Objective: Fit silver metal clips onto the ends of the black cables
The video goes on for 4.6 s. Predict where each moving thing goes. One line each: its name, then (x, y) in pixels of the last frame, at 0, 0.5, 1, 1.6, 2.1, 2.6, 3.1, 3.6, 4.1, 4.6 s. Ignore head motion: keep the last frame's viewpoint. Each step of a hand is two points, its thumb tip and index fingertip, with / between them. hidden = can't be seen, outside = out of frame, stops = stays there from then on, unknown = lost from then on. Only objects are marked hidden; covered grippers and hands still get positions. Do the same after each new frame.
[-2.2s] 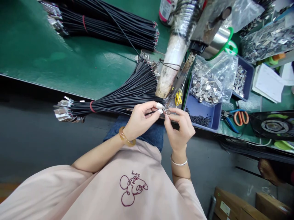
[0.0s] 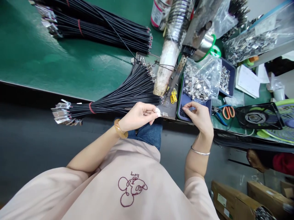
black cable: (148, 114) (149, 114) (150, 115) (149, 112) (150, 109) (149, 110) (151, 123) hidden hidden hidden
silver metal clip: (165, 114) (164, 110) (164, 109) (165, 111) (163, 109) (163, 110) (164, 124) hidden hidden hidden
silver metal clip: hidden hidden hidden hidden hidden hidden hidden hidden (194, 112) (166, 113)
left hand: (161, 115)/(157, 120) (161, 115)/(158, 115) (161, 116)/(157, 116) (160, 111)/(160, 113) (159, 107)/(159, 109) (159, 108)/(159, 110) (159, 124)/(160, 126) (153, 104)/(155, 102) (159, 116)/(163, 116) (162, 114)/(159, 115)
right hand: (182, 109)/(184, 110) (176, 111)/(177, 111) (166, 113)/(165, 113) (186, 114)/(189, 110) (165, 111)/(165, 112) (165, 111)/(165, 113) (215, 123)/(219, 123) (193, 96)/(194, 99) (192, 109)/(196, 114) (167, 115)/(168, 116)

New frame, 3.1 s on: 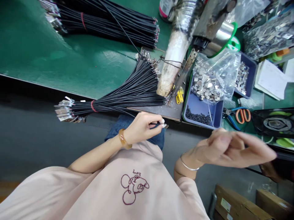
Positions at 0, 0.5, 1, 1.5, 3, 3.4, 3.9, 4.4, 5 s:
black cable: hidden hidden (153, 119) (150, 114) (151, 114) (152, 114) (153, 110) stops
silver metal clip: hidden hidden (203, 115) (170, 115) (169, 112) (168, 114) (169, 107) (168, 107) (170, 109)
left hand: (162, 126)/(163, 128) (157, 103)/(159, 102) (162, 118)/(167, 119) (165, 116)/(162, 117) (165, 118)/(165, 118) (164, 116)/(162, 117) (165, 109)/(162, 114) (165, 107)/(163, 112) (165, 111)/(165, 116)
right hand: (228, 132)/(234, 134) (202, 96)/(203, 100) (200, 112)/(205, 117) (171, 117)/(172, 119) (179, 114)/(179, 117) (169, 120)/(171, 122) (168, 115)/(168, 117) (167, 114)/(166, 115) (196, 122)/(202, 118)

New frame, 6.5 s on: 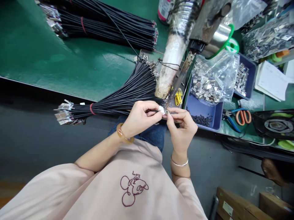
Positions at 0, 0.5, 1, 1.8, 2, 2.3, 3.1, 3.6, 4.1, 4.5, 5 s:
black cable: (151, 111) (151, 110) (153, 115) (148, 120) (149, 120) (150, 120) (149, 122) (152, 122) (149, 115) stops
silver metal clip: (167, 112) (168, 110) (168, 115) (166, 118) (163, 120) (163, 119) (165, 121) (166, 128) (167, 114) (165, 113) (166, 111)
left hand: (162, 113)/(163, 117) (161, 111)/(163, 114) (162, 114)/(165, 116) (158, 122)/(158, 122) (158, 123)/(158, 123) (158, 122)/(157, 124) (159, 124)/(160, 126) (166, 127)/(163, 129) (161, 118)/(160, 118) (162, 117)/(158, 118) (161, 117)/(157, 118)
right hand: (168, 115)/(168, 117) (167, 113)/(167, 117) (172, 117)/(172, 118) (173, 124)/(175, 121) (161, 121)/(160, 119) (160, 120)/(160, 118) (175, 120)/(172, 125) (189, 111)/(189, 112) (197, 109)/(197, 111) (186, 115)/(187, 114) (168, 114)/(165, 118)

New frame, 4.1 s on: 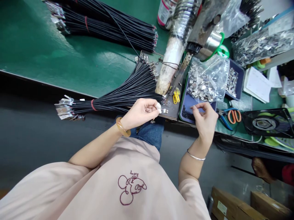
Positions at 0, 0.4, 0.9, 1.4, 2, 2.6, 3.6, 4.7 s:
left hand: (160, 114)/(159, 114) (161, 113)/(157, 114) (160, 114)/(156, 114) (163, 113)/(161, 114) (161, 108)/(160, 112) stops
right hand: (193, 107)/(193, 109) (183, 111)/(184, 111) (167, 111)/(164, 115) (168, 111)/(166, 109) (172, 112)/(172, 113) (167, 109)/(168, 112) (168, 110)/(167, 111) (195, 115)/(195, 118)

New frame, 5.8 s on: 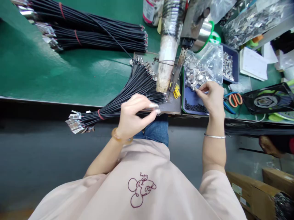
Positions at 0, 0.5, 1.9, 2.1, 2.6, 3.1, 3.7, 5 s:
black cable: (147, 111) (156, 112) (154, 112) (154, 112) (155, 110) (155, 110) (155, 106) (156, 106)
silver metal clip: hidden (204, 95) (171, 108) (170, 109) (171, 109) (170, 108) (169, 103) (169, 102)
left hand: (157, 112)/(155, 114) (163, 108)/(165, 108) (165, 112)/(167, 114) (166, 113)/(166, 115) (166, 111)/(166, 112) (165, 109)/(164, 112) (166, 104)/(165, 107) (165, 105)/(165, 110)
right hand: (196, 91)/(199, 92) (203, 96)/(206, 100) (176, 111)/(177, 111) (175, 109)/(176, 111) (177, 113)/(178, 112) (176, 111)/(178, 112) (170, 109)/(170, 110) (169, 111)/(170, 113)

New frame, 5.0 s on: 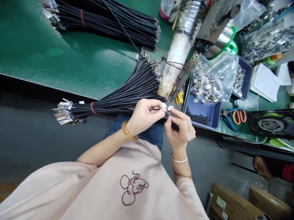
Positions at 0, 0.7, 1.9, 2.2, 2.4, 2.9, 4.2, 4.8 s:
black cable: (154, 109) (153, 109) (152, 111) (153, 110) (153, 109) (153, 110) (149, 119) (154, 120)
silver metal clip: (170, 108) (169, 109) (168, 111) (168, 109) (169, 107) (168, 109) (168, 117) (170, 122)
left hand: (165, 110)/(164, 115) (165, 110)/(160, 119) (165, 113)/(165, 114) (164, 112)/(166, 113) (164, 110)/(167, 111) (165, 111)/(165, 112) (160, 121)/(163, 123) (164, 122)/(164, 124)
right hand: (168, 117)/(168, 120) (169, 114)/(170, 116) (170, 114)/(171, 116) (169, 114)/(168, 116) (170, 112)/(168, 114) (169, 114)/(167, 117) (168, 123)/(171, 121) (192, 107)/(192, 107)

